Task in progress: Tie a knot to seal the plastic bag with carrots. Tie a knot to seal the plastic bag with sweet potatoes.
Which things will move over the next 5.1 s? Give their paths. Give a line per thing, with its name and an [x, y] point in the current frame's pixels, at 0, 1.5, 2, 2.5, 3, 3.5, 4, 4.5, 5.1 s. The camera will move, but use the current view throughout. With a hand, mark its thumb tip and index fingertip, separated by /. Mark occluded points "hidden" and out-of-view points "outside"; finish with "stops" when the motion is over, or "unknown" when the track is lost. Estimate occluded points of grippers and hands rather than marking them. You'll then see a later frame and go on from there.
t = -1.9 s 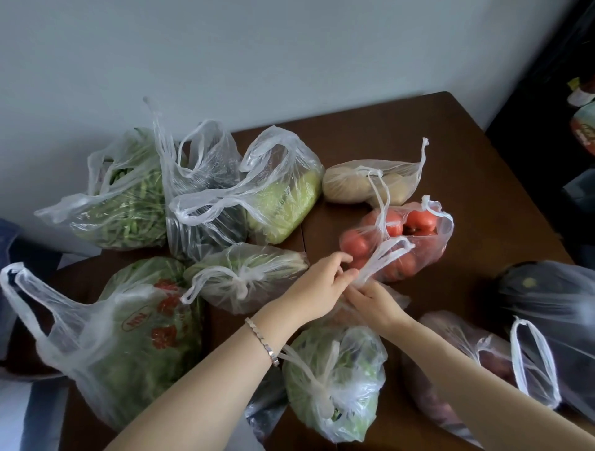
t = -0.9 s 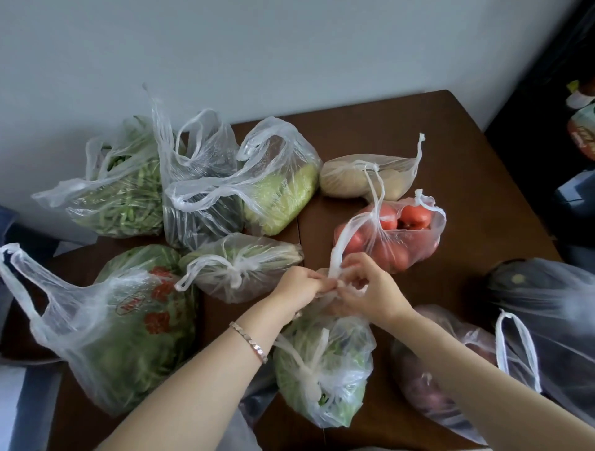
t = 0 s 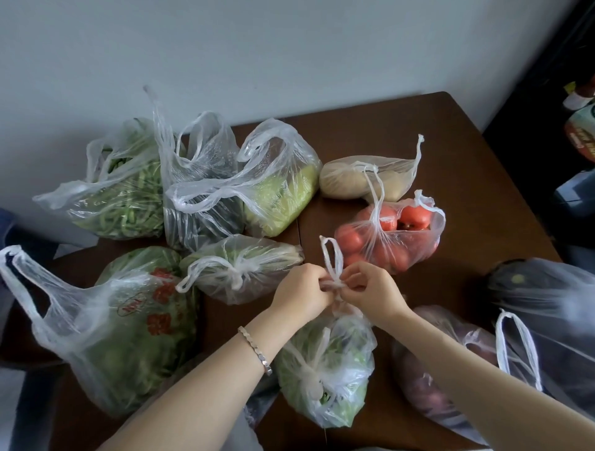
plastic bag of carrots: [340, 307] [352, 329] stops
plastic bag of sweet potatoes: [442, 379] [442, 379] [455, 381] [470, 383] [440, 381] [424, 379] [432, 386] stops
left hand: [335, 286]/[336, 291] [321, 254]/[322, 244] [426, 331]/[428, 331] [433, 367]/[417, 359] [413, 333]/[398, 350] [389, 263]/[387, 283] [410, 275]/[417, 288] [406, 288]/[413, 265] [411, 308]/[408, 293]
right hand: [337, 289]/[337, 283] [377, 280]/[377, 269] [478, 362]/[474, 353] [477, 283]/[481, 286] [446, 266]/[447, 255] [494, 313]/[492, 302] [472, 354]/[468, 360] [451, 283]/[444, 303] [450, 288]/[433, 292]

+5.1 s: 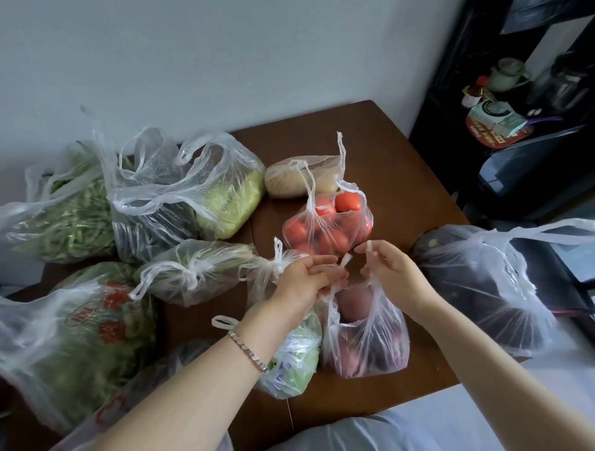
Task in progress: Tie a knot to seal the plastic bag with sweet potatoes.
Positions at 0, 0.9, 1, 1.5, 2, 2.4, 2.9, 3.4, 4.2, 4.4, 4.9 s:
plastic bag of sweet potatoes: [364, 332] [365, 334] [365, 335] [364, 336] [358, 334] [363, 334] [365, 342] [368, 340] [358, 340] stops
left hand: [342, 274]/[338, 261] [356, 274]/[347, 280] [359, 279]/[346, 284] [348, 277]/[347, 278] [300, 266]/[295, 274] [319, 261]/[328, 271] [359, 312]/[346, 324] [353, 296]/[342, 322] [326, 272]/[341, 302] [324, 271]/[336, 300] [353, 278]/[356, 265]
right hand: [370, 251]/[360, 258] [364, 263]/[360, 274] [355, 269]/[356, 274] [353, 285]/[350, 284] [388, 308]/[393, 332] [391, 275]/[393, 292] [379, 299]/[378, 314] [372, 265]/[366, 277] [354, 307]/[346, 311] [347, 302]/[345, 315] [344, 307]/[351, 326]

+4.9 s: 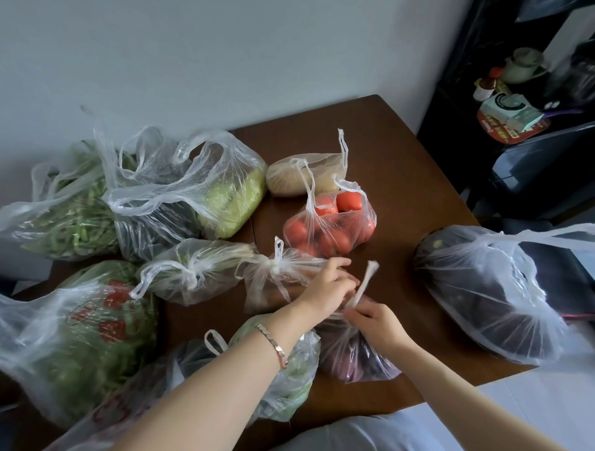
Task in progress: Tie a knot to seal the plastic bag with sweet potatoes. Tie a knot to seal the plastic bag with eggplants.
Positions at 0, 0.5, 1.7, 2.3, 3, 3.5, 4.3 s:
plastic bag of eggplants: [490, 291] [490, 291] [490, 291] [490, 291] [490, 291] [490, 291] [519, 291]
left hand: [352, 281]/[356, 267] [353, 306]/[351, 305] [352, 312]/[348, 316] [348, 312]/[350, 315] [335, 305]/[337, 305] [359, 260]/[366, 266] [460, 250]/[457, 231]
right hand: [343, 310]/[349, 329] [351, 302]/[345, 310] [349, 319]/[344, 314] [351, 324]/[342, 318] [352, 333]/[350, 334] [459, 256]/[470, 243] [469, 245]/[462, 246]

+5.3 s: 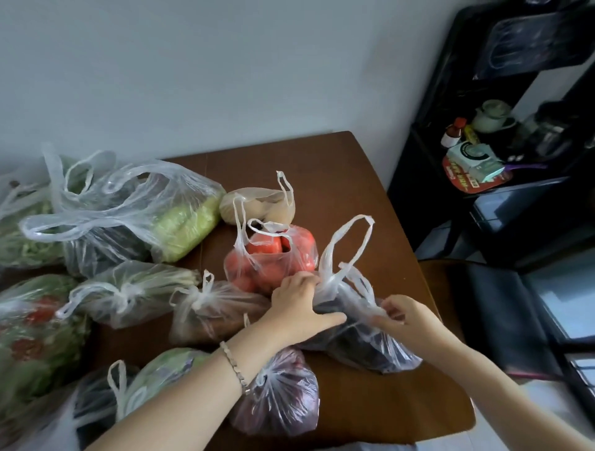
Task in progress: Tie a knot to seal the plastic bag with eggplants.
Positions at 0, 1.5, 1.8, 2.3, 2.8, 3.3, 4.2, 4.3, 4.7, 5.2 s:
plastic bag of eggplants: [355, 330] [352, 339] [349, 341] [351, 342] [354, 340] [346, 328] [344, 333] [344, 334] [345, 334] [340, 328]
left hand: [342, 309]/[323, 281] [347, 284]/[349, 296] [352, 286]/[346, 297] [352, 284]/[353, 285] [336, 269]/[346, 280] [280, 253]/[286, 259] [314, 265]/[351, 293] [314, 266]/[351, 295] [317, 260]/[309, 295] [302, 261]/[295, 281]
right hand: [366, 315]/[374, 318] [346, 297]/[335, 299] [353, 295]/[347, 291] [351, 297]/[345, 283] [364, 299]/[351, 294] [386, 285]/[387, 315] [350, 303]/[344, 302] [344, 303]/[341, 304] [337, 289]/[335, 304] [341, 297]/[335, 305]

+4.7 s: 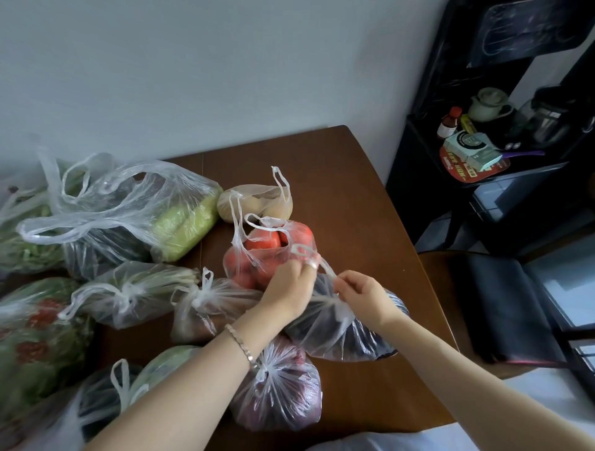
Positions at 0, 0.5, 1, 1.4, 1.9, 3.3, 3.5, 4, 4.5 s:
left hand: [314, 253]/[307, 288] [299, 255]/[293, 274] [331, 257]/[345, 254] [342, 284]/[343, 278] [344, 293]/[348, 296] [350, 298]/[345, 303] [355, 299]/[346, 311] [355, 291]/[352, 297] [353, 294]/[353, 305]
right hand: [335, 281]/[334, 295] [339, 289]/[334, 298] [335, 286]/[348, 314] [345, 280]/[345, 303] [351, 282]/[345, 294] [352, 301]/[343, 290] [348, 300]/[340, 293] [357, 296]/[357, 294] [353, 303]/[341, 295]

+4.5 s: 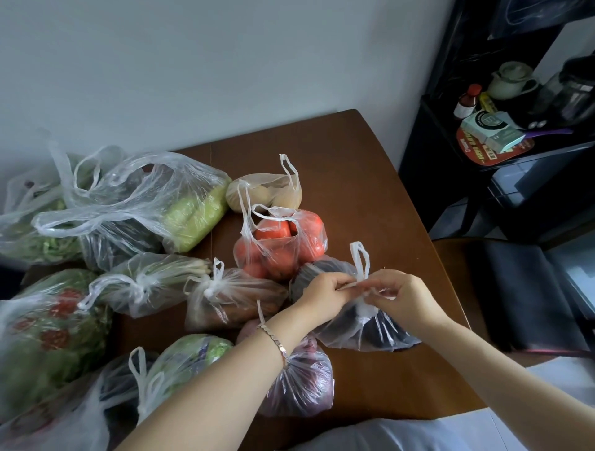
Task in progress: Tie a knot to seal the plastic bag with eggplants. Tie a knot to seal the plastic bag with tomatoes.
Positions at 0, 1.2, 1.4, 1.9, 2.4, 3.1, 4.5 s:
plastic bag of tomatoes: [280, 243] [280, 243] [280, 243] [280, 243] [281, 243] [281, 231] [292, 247]
left hand: [365, 284]/[365, 295] [362, 288]/[362, 300] [357, 283]/[351, 294] [348, 275]/[342, 285] [254, 239]/[230, 218] [234, 188]/[234, 204] [281, 215]/[279, 213]
right hand: [365, 293]/[352, 285] [368, 298]/[355, 293] [369, 308]/[369, 300] [374, 312]/[374, 318] [281, 236]/[297, 204] [316, 178]/[316, 204] [286, 221]/[275, 221]

